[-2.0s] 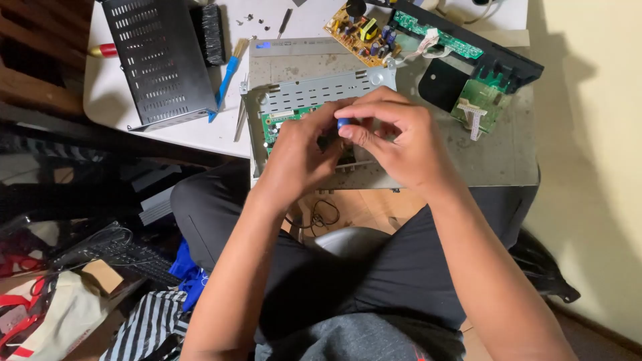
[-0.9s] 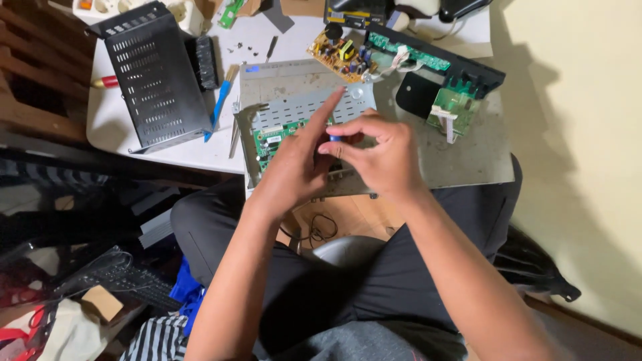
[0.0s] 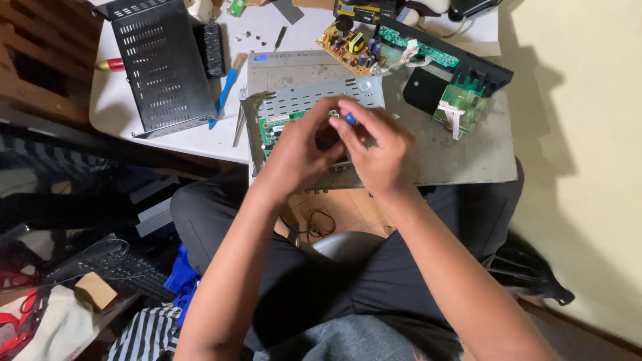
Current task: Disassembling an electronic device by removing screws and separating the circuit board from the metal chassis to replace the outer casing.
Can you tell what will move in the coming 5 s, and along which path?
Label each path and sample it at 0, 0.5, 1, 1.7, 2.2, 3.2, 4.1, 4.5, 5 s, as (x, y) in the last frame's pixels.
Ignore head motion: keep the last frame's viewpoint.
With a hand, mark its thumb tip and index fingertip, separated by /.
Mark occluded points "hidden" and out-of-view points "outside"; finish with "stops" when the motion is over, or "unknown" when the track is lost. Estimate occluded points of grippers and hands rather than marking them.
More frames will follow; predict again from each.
blue-handled screwdriver: (349, 119) (339, 118) (322, 107) (243, 154) (245, 163) (255, 165) (244, 162) (326, 190) (335, 164)
silver metal chassis with green circuit board: (309, 118) (309, 118) (309, 118) (320, 113) (313, 111) (328, 110) (330, 104) (333, 110) (338, 110)
small white plastic spacer: (395, 116) hidden hidden hidden (390, 124) (358, 111) (356, 116) (359, 136) (370, 131)
left hand: (345, 146)/(351, 100) (343, 135)/(343, 85) (335, 122)/(339, 87) (253, 155)/(246, 131) (254, 164)/(244, 131) (252, 154)/(244, 133) (252, 149)/(246, 143) (340, 159)/(334, 138) (345, 143)/(335, 143)
right hand: (335, 118)/(341, 104) (327, 123)/(334, 110) (424, 95)/(418, 86) (400, 117)/(395, 111) (394, 132)/(388, 117) (370, 115)/(362, 111) (376, 125)/(363, 124) (375, 145)/(368, 142) (376, 137)/(381, 135)

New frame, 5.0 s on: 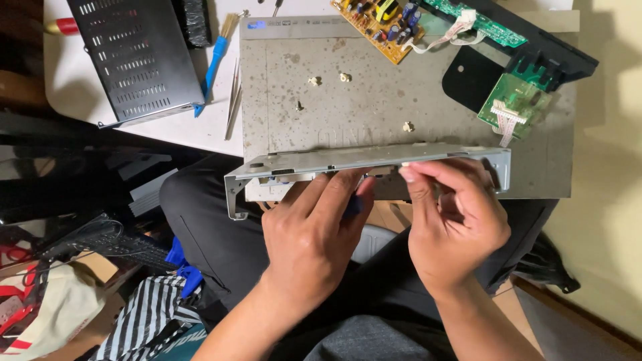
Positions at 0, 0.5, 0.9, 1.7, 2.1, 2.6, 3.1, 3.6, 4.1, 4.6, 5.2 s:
blue-handled screwdriver: (354, 206) (354, 203) (354, 205) (355, 211) (357, 211) (351, 196) (364, 197) (358, 166) (358, 107) (350, 103) (375, 130)
silver metal chassis with green circuit board: (369, 164) (373, 166) (377, 168) (376, 171) (379, 171) (376, 160) (381, 158) (379, 140) (355, 117) (354, 134) (351, 132)
small white plastic spacer: (405, 165) hidden hidden hidden hidden (389, 157) (382, 167) (430, 173) (432, 187) (444, 190) (428, 145)
left hand: (369, 176)/(355, 177) (365, 182)/(358, 182) (361, 186)/(354, 192) (356, 191)/(352, 203) (358, 195)/(356, 199) (361, 174)/(360, 157) (373, 176)/(371, 163) (366, 154)/(368, 132) (375, 117)/(354, 101) (363, 111)/(369, 98) (391, 140)/(389, 119)
right hand: (410, 166)/(417, 166) (408, 170)/(395, 168) (400, 174)/(411, 178) (395, 179)/(402, 179) (409, 180)/(399, 167) (420, 155)/(432, 167) (390, 161)/(408, 175) (430, 174)/(439, 174) (425, 185)/(433, 183) (436, 192)/(440, 187) (420, 148)/(427, 144)

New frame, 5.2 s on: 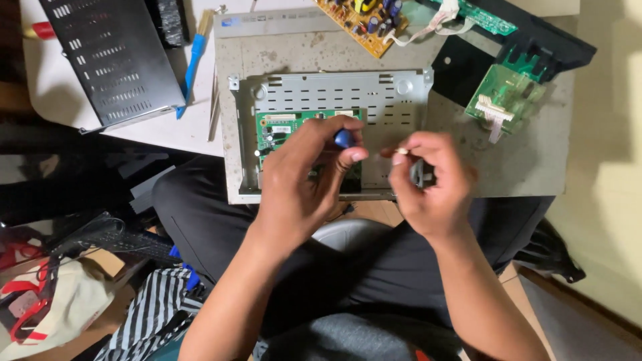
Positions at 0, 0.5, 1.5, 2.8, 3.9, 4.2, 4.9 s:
blue-handled screwdriver: (343, 139) (349, 145) (361, 157) (350, 169) (370, 172) (359, 166) (336, 177)
left hand: (360, 149)/(356, 128) (364, 164)/(390, 143) (330, 174)/(388, 164) (369, 165)/(363, 126) (368, 175)/(361, 165) (369, 180)/(365, 160) (375, 171)/(358, 159)
right hand: (398, 152)/(405, 148) (410, 151)/(416, 143) (431, 158)/(426, 145) (335, 186)/(337, 157) (335, 190)/(351, 162) (355, 184)/(358, 176) (410, 198)/(412, 176)

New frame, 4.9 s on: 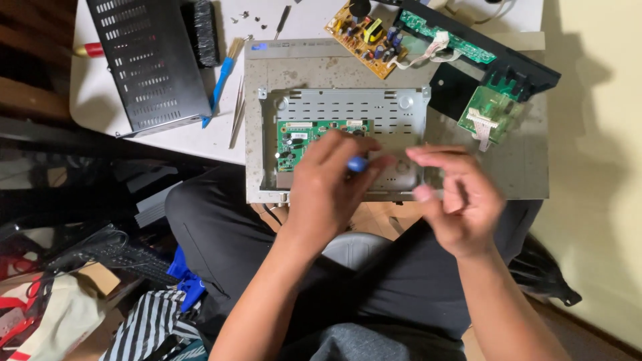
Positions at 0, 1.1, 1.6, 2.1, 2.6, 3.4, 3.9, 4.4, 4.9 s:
blue-handled screwdriver: (356, 164) (196, 123) (185, 207) (225, 223) (239, 214) (229, 177) (265, 201) (268, 203) (261, 213)
silver metal chassis with green circuit board: (341, 140) (322, 97) (291, 165) (335, 171) (364, 153) (365, 139) (373, 149) (369, 158) (359, 163)
left hand: (389, 160)/(375, 148) (224, 128)/(211, 124) (218, 205)/(205, 180) (255, 213)/(256, 195) (272, 204)/(269, 174) (258, 162)/(236, 144) (282, 156)/(263, 148) (281, 163)/(265, 147) (260, 172)/(263, 169)
right hand: (419, 184)/(420, 165) (452, 149)/(452, 123) (440, 157)/(427, 151) (389, 194)/(403, 178) (308, 148)/(302, 144) (294, 139)/(292, 136) (312, 142)/(303, 137) (279, 149)/(269, 154) (277, 157)/(268, 159)

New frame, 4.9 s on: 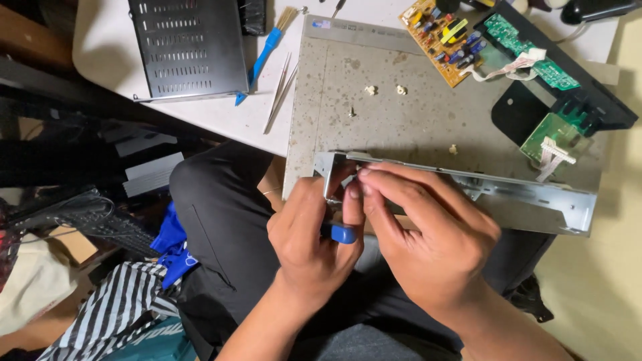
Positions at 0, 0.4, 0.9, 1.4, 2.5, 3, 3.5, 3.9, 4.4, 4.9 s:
blue-handled screwdriver: (341, 234) (339, 230) (344, 243) (341, 236) (350, 240) (351, 243) (344, 246) (344, 244) (351, 247) (353, 250)
silver metal chassis with green circuit board: (451, 189) (447, 194) (442, 199) (438, 196) (441, 197) (455, 195) (455, 201) stops
left hand: (347, 186)/(345, 181) (346, 183)/(343, 172) (345, 194)/(339, 182) (357, 198)/(338, 180) (360, 201)/(343, 180) (363, 201)/(356, 178) (358, 204)/(350, 183) (361, 205)/(348, 190) (368, 204)/(347, 180) (368, 208)/(354, 181)
right hand: (375, 174)/(365, 176) (378, 170)/(368, 172) (372, 177)/(366, 174) (372, 175)/(363, 174) (367, 188)/(366, 172) (372, 196)/(368, 169) (368, 207)/(374, 180) (369, 207)/(372, 179) (374, 206)/(374, 173) (381, 210)/(381, 184)

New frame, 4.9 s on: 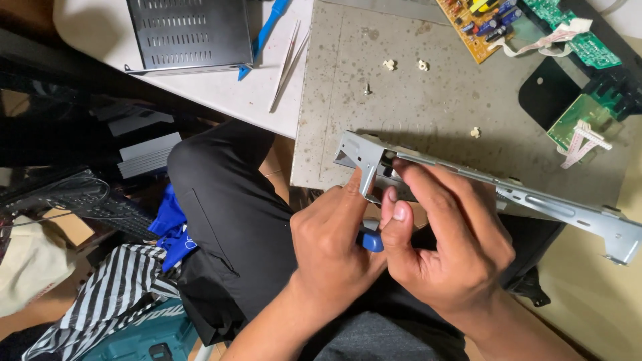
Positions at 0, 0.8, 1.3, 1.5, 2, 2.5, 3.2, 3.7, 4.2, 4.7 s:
blue-handled screwdriver: (371, 241) (357, 242) (370, 229) (369, 232) (370, 225) (375, 220) (398, 206) (364, 185) (359, 195) (363, 192)
silver metal chassis with green circuit board: (488, 189) (484, 188) (492, 192) (490, 193) (490, 192) (489, 191) (502, 191) (504, 189) (519, 189) (521, 179)
left hand: (388, 195)/(373, 165) (379, 200)/(371, 180) (400, 200)/(379, 157) (397, 204)/(374, 163) (392, 205)/(380, 161) (398, 209)/(383, 159) (415, 210)/(391, 152) (382, 170)/(375, 154) (396, 176)/(391, 166) (406, 159)/(394, 153)
right hand: (407, 199)/(406, 169) (396, 211)/(401, 176) (406, 198)/(412, 160) (404, 202)/(409, 166) (399, 210)/(409, 166) (395, 215)/(412, 153) (412, 211)/(418, 161) (447, 188)/(463, 157) (448, 185)/(439, 156) (453, 177)/(443, 154)

